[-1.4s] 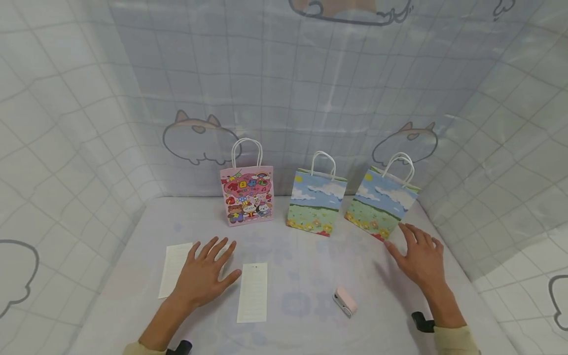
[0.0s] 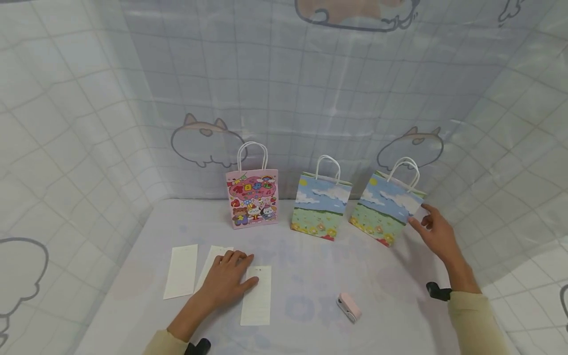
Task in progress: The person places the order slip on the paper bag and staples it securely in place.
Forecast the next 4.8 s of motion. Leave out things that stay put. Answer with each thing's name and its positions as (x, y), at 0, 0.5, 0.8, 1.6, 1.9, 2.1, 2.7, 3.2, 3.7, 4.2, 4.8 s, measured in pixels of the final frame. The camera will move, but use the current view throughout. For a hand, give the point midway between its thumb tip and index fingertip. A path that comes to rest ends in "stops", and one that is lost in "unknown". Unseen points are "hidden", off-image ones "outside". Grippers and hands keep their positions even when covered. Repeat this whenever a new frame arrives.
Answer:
blue and green landscape paper bag: (386, 208) (386, 208) (386, 208) (386, 208) (385, 209) (385, 209) (385, 209) (391, 209) (395, 212) (391, 220) (386, 229)
right hand: (412, 213) (408, 210) (405, 211) (402, 212) (401, 213) (401, 213) (402, 213) (409, 217) (415, 222) (413, 227) (407, 231)

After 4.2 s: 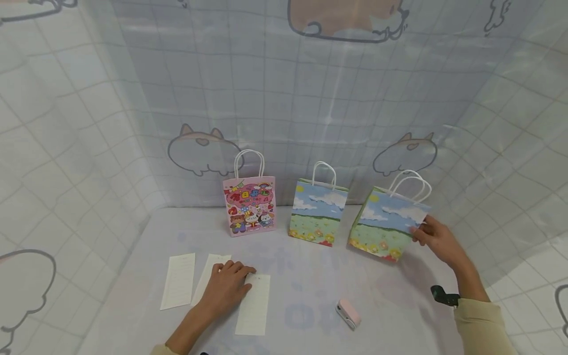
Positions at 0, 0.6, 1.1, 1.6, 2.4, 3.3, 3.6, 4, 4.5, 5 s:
blue and green landscape paper bag: (388, 224) (383, 234) (377, 236) (368, 238) (352, 242) (336, 245) (329, 248) (320, 252) (309, 255) (304, 254)
white order slip: (253, 305) (253, 305) (254, 305) (254, 304) (258, 301) (269, 290) (275, 283) (279, 282) (283, 281) (286, 275)
left hand: (244, 283) (243, 282) (243, 281) (245, 279) (249, 279) (254, 278) (259, 276) (263, 275) (266, 275) (270, 270)
right hand: (409, 231) (404, 235) (401, 241) (389, 238) (371, 237) (354, 237) (347, 240) (336, 243) (326, 249) (320, 246)

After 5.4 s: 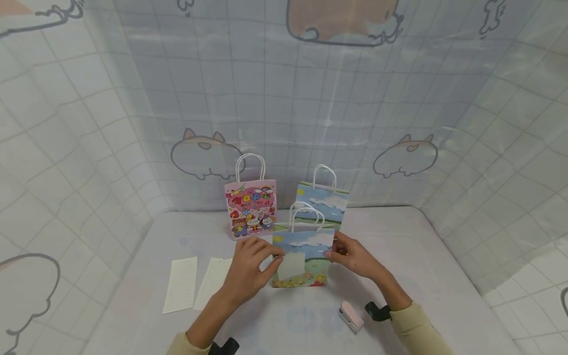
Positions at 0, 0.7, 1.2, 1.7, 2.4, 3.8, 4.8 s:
white order slip: (291, 266) (294, 258) (295, 252) stops
left hand: (275, 261) (280, 249) (283, 240) (282, 236) (284, 235) stops
right hand: (319, 250) (319, 254) (317, 249) (315, 247) (313, 234) (307, 234) (307, 234)

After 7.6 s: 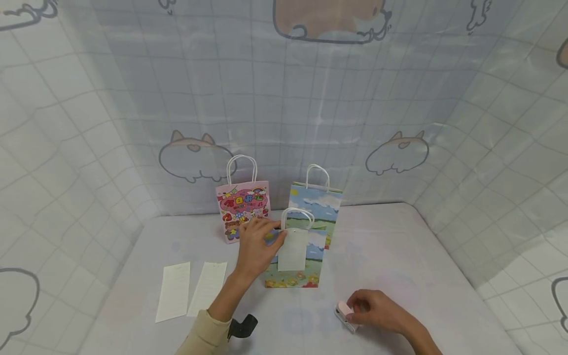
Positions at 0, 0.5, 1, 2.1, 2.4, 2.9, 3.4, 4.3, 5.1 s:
small pink stapler: (347, 316) (347, 316) (347, 316) (343, 306) (344, 292) (343, 280) (345, 261) (336, 232) (328, 221)
right hand: (340, 315) (341, 320) (339, 317) (333, 307) (333, 294) (332, 281) (333, 264) (325, 233) (318, 223)

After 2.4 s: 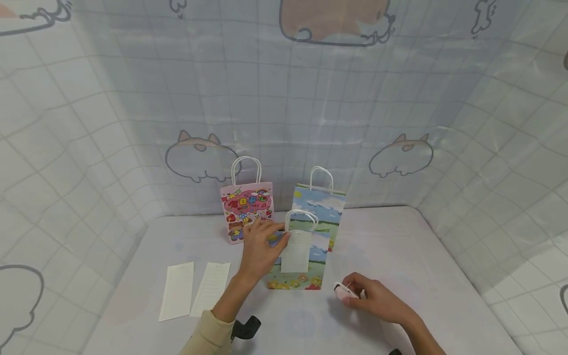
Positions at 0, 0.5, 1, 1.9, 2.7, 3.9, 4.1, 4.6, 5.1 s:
small pink stapler: (347, 294) (347, 281) (349, 262) (339, 232) (332, 221) (318, 212) (316, 215) (308, 218) (303, 225)
right hand: (336, 296) (335, 283) (337, 265) (329, 234) (322, 224) (306, 215) (304, 217) (299, 219) (291, 231)

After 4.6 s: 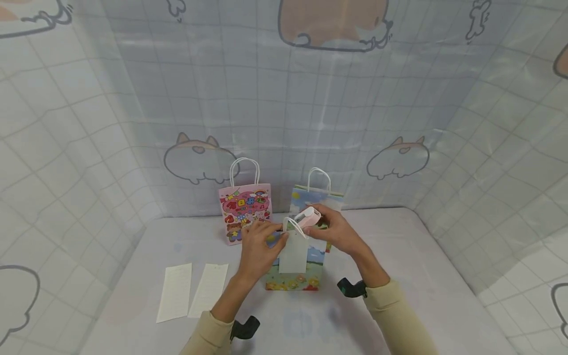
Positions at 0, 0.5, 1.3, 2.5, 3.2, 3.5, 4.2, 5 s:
small pink stapler: (306, 219) (300, 226) (297, 229) stops
right hand: (297, 221) (289, 231) (286, 232) (285, 233) (285, 233) (286, 233) (285, 234) (291, 243)

